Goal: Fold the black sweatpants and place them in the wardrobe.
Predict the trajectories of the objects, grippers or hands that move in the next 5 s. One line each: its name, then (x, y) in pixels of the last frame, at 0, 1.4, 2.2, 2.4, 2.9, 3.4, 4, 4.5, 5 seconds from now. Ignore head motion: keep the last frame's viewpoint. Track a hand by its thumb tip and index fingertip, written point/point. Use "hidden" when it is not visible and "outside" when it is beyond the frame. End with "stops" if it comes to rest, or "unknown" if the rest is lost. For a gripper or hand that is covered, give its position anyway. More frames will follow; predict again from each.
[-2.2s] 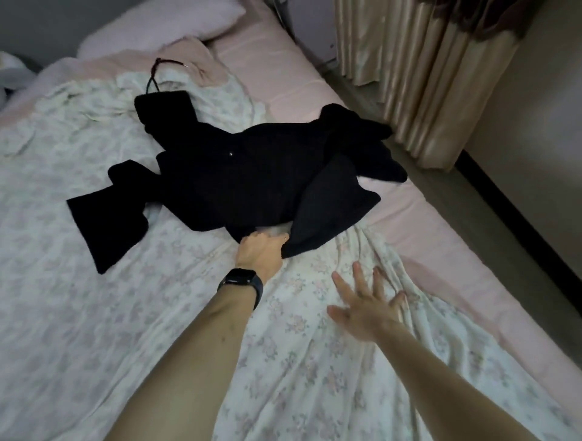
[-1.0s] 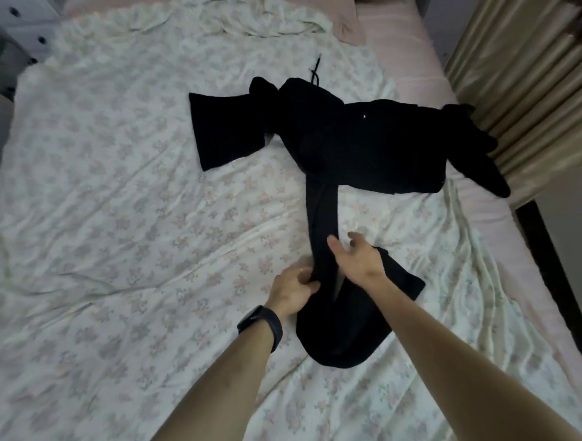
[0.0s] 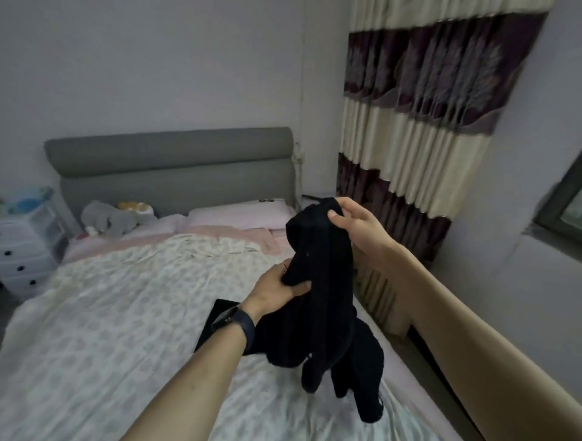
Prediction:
black drawstring sweatpants: (318, 286) outside outside outside hidden hidden hidden hidden hidden
left hand: (313, 284)/(307, 268) outside outside outside unknown
right hand: (330, 214)/(322, 213) outside outside outside unknown

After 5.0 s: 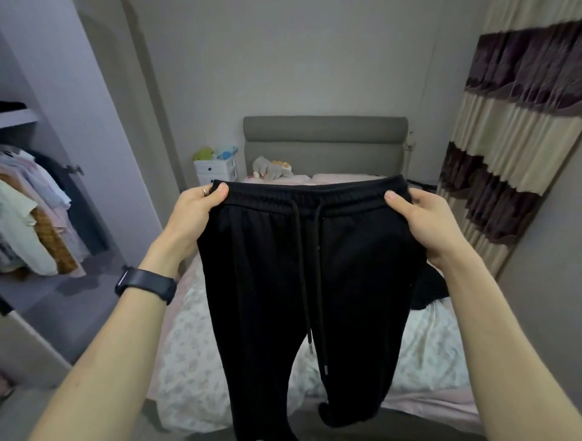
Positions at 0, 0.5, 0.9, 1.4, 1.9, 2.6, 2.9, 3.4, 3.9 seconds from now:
black drawstring sweatpants: (309, 291) (298, 273) (291, 230) (301, 230) (305, 266) (303, 274) (300, 279) (297, 288) (297, 297)
left hand: (227, 186)/(237, 199) (248, 189)/(246, 193) (263, 171)/(257, 170) (279, 186)/(275, 187) (300, 259)/(297, 254) (309, 342)/(304, 344) (302, 352)/(300, 356) (330, 389)/(320, 387) (348, 394)/(340, 398)
right hand: (387, 192)/(381, 201) (354, 198)/(354, 201) (333, 176)/(335, 178) (332, 189)/(335, 191) (326, 260)/(333, 255) (332, 334)/(339, 334) (342, 361)/(348, 368) (350, 360)/(353, 360) (340, 343)/(348, 350)

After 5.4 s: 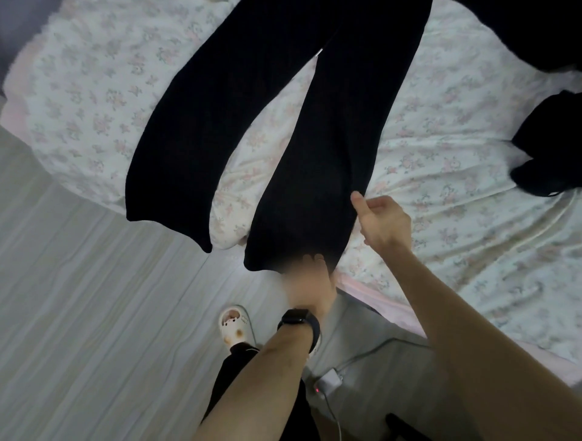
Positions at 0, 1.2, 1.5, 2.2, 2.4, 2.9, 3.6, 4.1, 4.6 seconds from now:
black drawstring sweatpants: (300, 59) (207, 77) (202, 66) (258, 48) (275, 40) (302, 5) (293, 10) (310, 6) (317, 15)
left hand: (333, 283)/(314, 273) (123, 201)/(128, 204) (119, 192)/(125, 198) (219, 66)/(218, 51) (258, 58)/(259, 43) (315, 19)/(312, 19) outside outside outside
right hand: (355, 191)/(363, 208) (174, 86)/(185, 94) (174, 88)/(181, 97) (291, 33)/(308, 70) (336, 24)/(341, 48) outside outside outside outside

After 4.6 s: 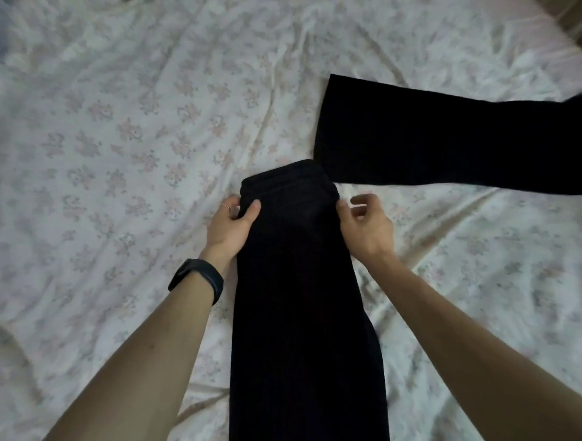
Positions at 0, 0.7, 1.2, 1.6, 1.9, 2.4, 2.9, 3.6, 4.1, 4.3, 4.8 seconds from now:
black drawstring sweatpants: (300, 314) (322, 390) (326, 405) (328, 407) (315, 422) outside outside outside outside outside hidden
left hand: (258, 199)/(242, 197) (355, 343)/(342, 343) (337, 352)/(336, 357) (325, 377)/(318, 332) (264, 429)/(244, 410) outside outside outside outside outside unknown
right hand: (344, 199)/(349, 204) (389, 386)/(385, 382) (367, 335)/(350, 360) (393, 328)/(389, 337) (377, 405)/(375, 407) outside outside outside outside outside unknown

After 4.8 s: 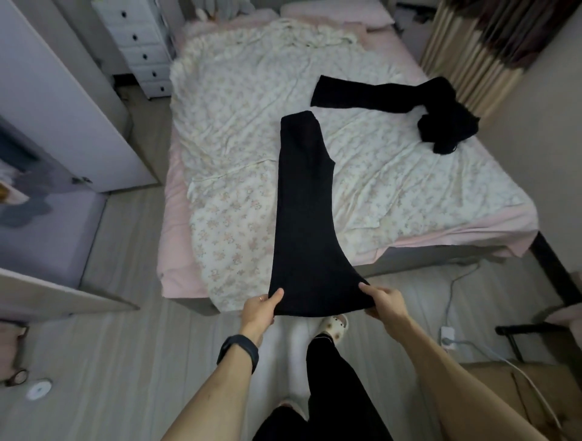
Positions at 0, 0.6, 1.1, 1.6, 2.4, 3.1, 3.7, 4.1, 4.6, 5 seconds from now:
black drawstring sweatpants: (306, 214) (312, 231) (309, 194) (313, 154) (305, 153) (302, 159) (305, 164) (305, 161) (310, 159) (323, 185)
left hand: (281, 289)/(277, 308) (272, 324)/(267, 327) (285, 268)/(283, 253) (277, 162)/(275, 174) (276, 115)/(274, 123) (298, 152)/(298, 139) (290, 182)/(286, 172) (292, 195)/(287, 209) (289, 188)/(288, 199) (302, 210)/(302, 202)
right hand: (360, 286)/(361, 299) (368, 317)/(375, 325) (358, 256)/(358, 249) (350, 159)/(357, 173) (323, 107)/(327, 113) (301, 154)/(301, 145) (321, 189)/(327, 179) (325, 195)/(328, 205) (340, 188)/(341, 197) (360, 216)/(367, 216)

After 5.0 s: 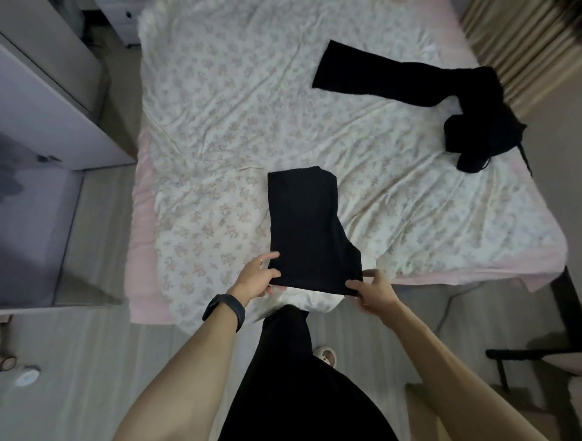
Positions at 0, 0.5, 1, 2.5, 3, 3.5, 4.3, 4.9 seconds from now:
black drawstring sweatpants: (307, 235) (304, 206) (306, 205) (316, 209) (327, 212) (325, 214) (262, 15) outside
left hand: (276, 272)/(279, 255) (275, 200)/(274, 211) (278, 171)/(272, 181) (313, 187)/(304, 184) (303, 202)/(302, 194) (300, 204)/(300, 188) (163, 33)/outside unknown
right hand: (348, 284)/(358, 278) (337, 198)/(339, 198) (327, 169)/(333, 181) (354, 222)/(355, 224) (346, 219)/(367, 204) (347, 226)/(364, 206) (348, 35)/outside unknown

